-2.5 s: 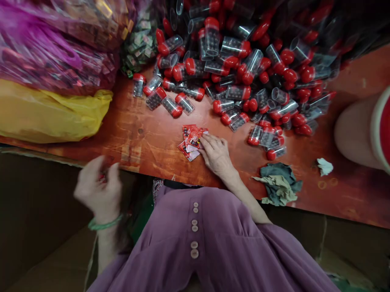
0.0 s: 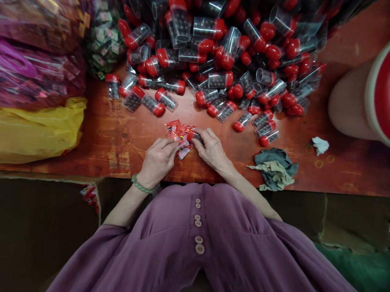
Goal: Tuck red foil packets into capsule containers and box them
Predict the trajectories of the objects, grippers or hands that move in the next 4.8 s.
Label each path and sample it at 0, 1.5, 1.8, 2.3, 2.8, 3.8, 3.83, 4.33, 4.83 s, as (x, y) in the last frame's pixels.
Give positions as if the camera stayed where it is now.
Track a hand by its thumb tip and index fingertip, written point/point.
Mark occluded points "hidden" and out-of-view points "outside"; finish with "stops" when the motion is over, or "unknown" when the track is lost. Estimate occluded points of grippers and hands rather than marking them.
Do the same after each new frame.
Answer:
clear capsule with red cap: (195, 137) (194, 171) (192, 171) (189, 155) (184, 146) (185, 143) (185, 143) (173, 162) (67, 197)
red foil packet: (182, 143) (186, 173) (187, 173) (179, 152) (171, 141) (177, 138) (177, 137) (170, 160) (69, 196)
left hand: (179, 148)/(182, 144) (190, 170)/(194, 171) (192, 170)/(194, 171) (183, 162)/(187, 160) (181, 148)/(182, 146) (187, 145)/(188, 144) (187, 146)/(188, 144) (177, 170)/(180, 167) (115, 188)/(112, 171)
right hand: (192, 139)/(190, 132) (197, 173)/(187, 167) (196, 173)/(185, 168) (194, 154)/(189, 147) (186, 150)/(184, 140) (185, 152)/(190, 147) (185, 153)/(190, 147) (174, 183)/(180, 167) (188, 143)/(186, 136)

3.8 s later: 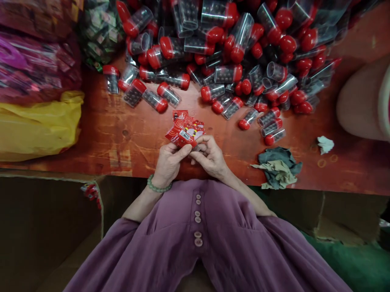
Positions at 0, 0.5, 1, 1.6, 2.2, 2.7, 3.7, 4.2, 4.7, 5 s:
clear capsule with red cap: (193, 144) (178, 162) (70, 201) hidden hidden hidden hidden hidden hidden hidden
clear capsule with red cap: (275, 137) (275, 137) (275, 137) (275, 137) (264, 145) (234, 158) (206, 161) (204, 166) (208, 162) (199, 160)
red foil packet: (182, 136) (174, 160) (70, 201) hidden hidden hidden hidden hidden hidden hidden
red foil packet: hidden hidden hidden hidden (185, 131) (186, 142) (188, 162) (188, 165) (190, 160) (185, 156)
left hand: (193, 146)/(193, 143) (182, 171)/(184, 167) (118, 191)/(114, 172) (186, 140)/(191, 138) (188, 137)/(190, 135) (193, 148)/(192, 146) (196, 164)/(196, 161) (195, 165)/(196, 166) (191, 171)/(197, 165) (194, 159)/(192, 159)
right hand: (190, 153)/(195, 146) (178, 183)/(184, 167) (192, 141)/(189, 133) (200, 143)/(196, 139) (254, 141)/(265, 136) (237, 162)/(226, 151) (211, 165)/(202, 156) (207, 168)/(196, 160) (202, 166)/(196, 154) (197, 165)/(194, 152)

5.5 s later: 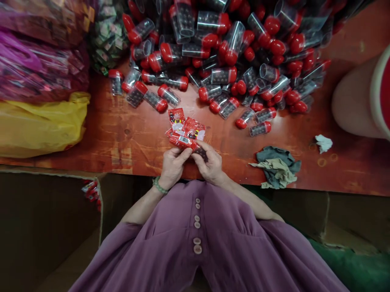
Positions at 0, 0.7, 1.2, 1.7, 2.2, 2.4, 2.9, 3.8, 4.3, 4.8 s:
clear capsule with red cap: (195, 148) (187, 150) (186, 149) (185, 144) (185, 142) (182, 145) (179, 148) (175, 152) (76, 193) hidden
red foil packet: (182, 141) (174, 141) (176, 136) (175, 134) (176, 133) (173, 137) (170, 141) (175, 151) (75, 192) hidden
left hand: (192, 148)/(192, 149) (185, 145)/(187, 146) (184, 145)/(186, 142) (183, 141)/(184, 137) (183, 139)/(185, 137) (181, 140)/(183, 139) (178, 143)/(180, 141) (186, 158)/(186, 157) (111, 180)/(107, 179) (192, 160)/(195, 151)
right hand: (193, 154)/(193, 141) (189, 161)/(186, 142) (188, 160)/(185, 140) (187, 155)/(185, 134) (185, 154)/(184, 132) (184, 157)/(185, 132) (182, 159)/(183, 134) (174, 164)/(173, 132) (221, 165)/(219, 149) (279, 171)/(274, 167)

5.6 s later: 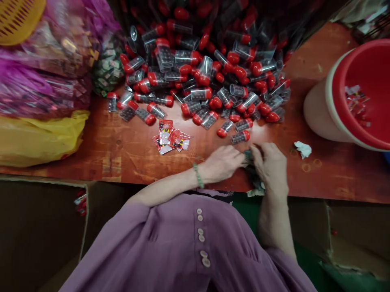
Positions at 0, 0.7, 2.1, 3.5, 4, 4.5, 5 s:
clear capsule with red cap: (241, 137) (240, 136) (204, 162) (198, 170) (192, 168) (192, 167) (174, 150)
red foil packet: hidden (177, 141) (180, 147) (182, 166) (181, 168) (182, 167) (162, 147)
crumpled grey-green and beige rag: (253, 169) (262, 171) stops
left hand: (243, 162)/(238, 158) (180, 148)/(184, 149) (180, 151)/(182, 151) (179, 169)/(183, 167) (182, 172)/(185, 166) (184, 171)/(189, 168) (172, 150)/(175, 148)
right hand: (252, 147)/(252, 144) (235, 143)/(237, 143) (203, 159)/(197, 153) (195, 165)/(188, 161) (190, 165)/(186, 163) (187, 158)/(186, 160) (176, 152)/(176, 144)

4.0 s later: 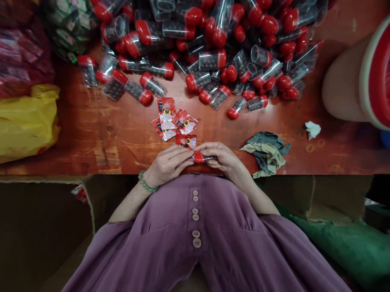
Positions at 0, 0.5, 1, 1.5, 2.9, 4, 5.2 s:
clear capsule with red cap: (203, 157) (201, 156) (182, 138) (184, 138) hidden hidden hidden
clear capsule with red cap: (237, 108) (237, 108) (237, 108) (237, 108) (237, 108) (237, 108) (198, 150)
red foil packet: (191, 158) (192, 156) (169, 136) (170, 130) hidden hidden hidden
red foil packet: (186, 141) (186, 141) hidden hidden (183, 144) (191, 146) (181, 155)
left hand: (193, 162)/(196, 156) (193, 160)/(200, 157) (182, 139)/(184, 136) (185, 138)/(184, 138) unknown
right hand: (201, 154)/(195, 152) (197, 147)/(195, 148) (188, 142)/(184, 131) (186, 145)/(185, 139) (188, 149)/(187, 139) (224, 124)/(221, 124) (203, 154)/(194, 148)

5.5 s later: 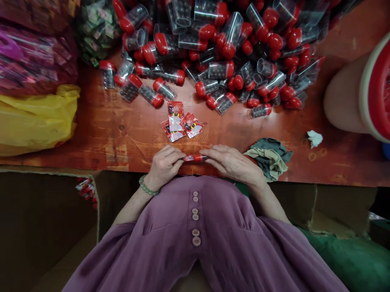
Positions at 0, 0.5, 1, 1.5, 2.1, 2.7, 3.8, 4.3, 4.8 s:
clear capsule with red cap: (200, 157) (197, 162) (196, 158) (195, 158) (194, 146) (190, 138) (183, 135) (177, 132) (179, 134)
red foil packet: (190, 159) (188, 163) (186, 161) (187, 159) (181, 143) (177, 137) (176, 133) (171, 130) (175, 133)
left hand: (184, 157)/(187, 158) (190, 166)/(192, 165) (192, 165)/(197, 161) (198, 163)/(197, 165) (190, 149)/(192, 147) (186, 137)/(187, 135) (191, 138)/(189, 146) (179, 134)/(183, 139) (188, 136)/(192, 139)
right hand: (205, 162)/(198, 154) (201, 162)/(195, 160) (199, 158)/(192, 156) (198, 160)/(191, 158) (197, 145)/(192, 141) (193, 143)/(188, 129) (192, 136)/(187, 125) (185, 137)/(180, 127) (191, 134)/(185, 129)

